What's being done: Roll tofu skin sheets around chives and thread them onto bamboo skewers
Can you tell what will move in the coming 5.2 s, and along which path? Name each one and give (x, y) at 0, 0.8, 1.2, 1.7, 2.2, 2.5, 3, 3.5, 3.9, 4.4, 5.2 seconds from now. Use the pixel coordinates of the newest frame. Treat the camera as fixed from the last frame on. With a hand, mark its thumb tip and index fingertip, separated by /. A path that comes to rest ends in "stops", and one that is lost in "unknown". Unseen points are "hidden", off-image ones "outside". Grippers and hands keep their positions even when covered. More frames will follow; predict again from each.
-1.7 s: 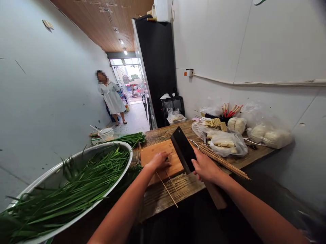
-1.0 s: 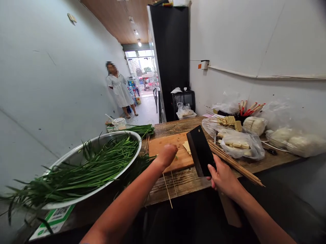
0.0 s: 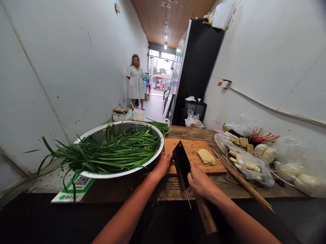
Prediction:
cleaver with wooden handle: (185, 172) (177, 162) (189, 177) (200, 146) (188, 139) (184, 141) (194, 147) stops
tofu skin rolls on two bamboo skewers: (172, 161) hidden hidden (181, 158) (180, 157) (178, 156) (183, 153) (184, 159) (183, 160) (184, 159) (185, 156)
right hand: (190, 174)/(186, 169) (180, 174)/(179, 167) (195, 180)/(190, 173) (204, 158)/(200, 151) (191, 145)/(190, 144) (186, 148)/(186, 145) (193, 168)/(192, 167) (189, 180)/(185, 185) (189, 180)/(187, 186) (187, 182)/(186, 190) (191, 184)/(190, 194)

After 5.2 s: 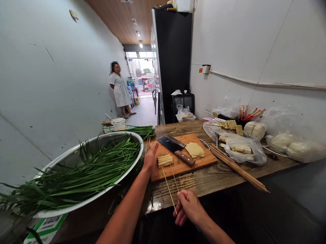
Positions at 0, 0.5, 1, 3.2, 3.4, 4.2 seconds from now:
tofu skin rolls on two bamboo skewers: (166, 161) (169, 164) (168, 164) (230, 124) stops
left hand: (154, 147)/(160, 142) (174, 160)/(173, 151) (173, 160)/(173, 152) unknown
right hand: (175, 190)/(177, 200) (176, 190)/(172, 192) (174, 193)/(172, 190) (232, 135)/(233, 138) (234, 154)/(231, 156) (139, 190)/(141, 189)

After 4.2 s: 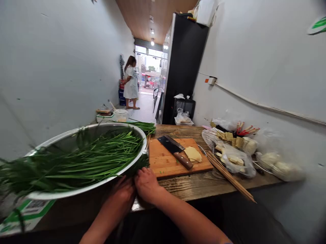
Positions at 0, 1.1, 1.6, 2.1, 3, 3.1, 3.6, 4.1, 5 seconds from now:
square tofu skin sheet: (193, 154) (191, 153) (190, 151) (191, 150) (202, 142) (200, 140) (167, 144) (160, 159) (162, 161)
left hand: (133, 192)/(142, 188) (145, 200)/(153, 193) (186, 166)/(190, 166) (190, 155)/(192, 154) (186, 148)/(187, 145) (177, 148)/(178, 144) (146, 185)/(149, 178) (163, 170)/(161, 162) (161, 185)/(162, 169)
right hand: (136, 184)/(137, 184) (195, 158)/(192, 160) (195, 155)/(195, 158) (197, 155)/(196, 158) (205, 138)/(206, 140) (203, 138)/(204, 138) (170, 149)/(168, 149) (180, 162)/(179, 157) (167, 166)/(164, 167)

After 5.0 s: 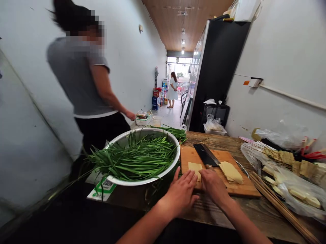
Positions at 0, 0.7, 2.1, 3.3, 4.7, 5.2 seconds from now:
small bunch of chives: hidden (147, 159) (150, 145) (247, 201) (229, 204) (224, 203)
left hand: (199, 197)/(198, 179) (145, 163)/(147, 161) (143, 143)/(138, 149) (244, 209)/(229, 213) (236, 210)/(230, 216) (230, 207)/(221, 213)
right hand: (202, 176)/(198, 177) (153, 164)/(153, 162) (158, 153)/(159, 156) (258, 202)/(247, 195) (239, 211)/(235, 186) (234, 209)/(224, 194)

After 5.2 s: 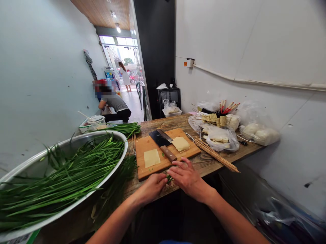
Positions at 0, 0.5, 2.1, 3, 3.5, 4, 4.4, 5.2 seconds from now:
small bunch of chives: (169, 178) (168, 170) (169, 142) (154, 156) (152, 162) stops
left hand: (172, 179)/(168, 188) (165, 173)/(164, 181) (170, 145)/(172, 141) (152, 158)/(157, 155) (151, 163)/(153, 164) (151, 164)/(154, 165) (151, 165)/(155, 165) (152, 165)/(151, 168)
right hand: (176, 178)/(168, 172) (172, 170)/(174, 170) unknown

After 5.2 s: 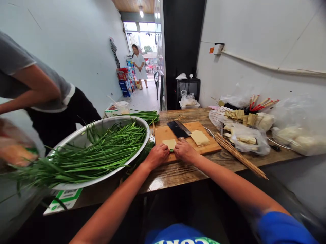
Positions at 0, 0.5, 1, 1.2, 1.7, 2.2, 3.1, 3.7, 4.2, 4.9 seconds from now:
left hand: (170, 152)/(169, 155) (169, 151)/(170, 153) (167, 151)/(169, 153) (168, 152)/(169, 152) (171, 154)/(171, 153) (169, 150)/(171, 151) (167, 148)/(170, 148) (168, 150)/(169, 153) (166, 149)/(168, 151) (167, 151)/(167, 150)

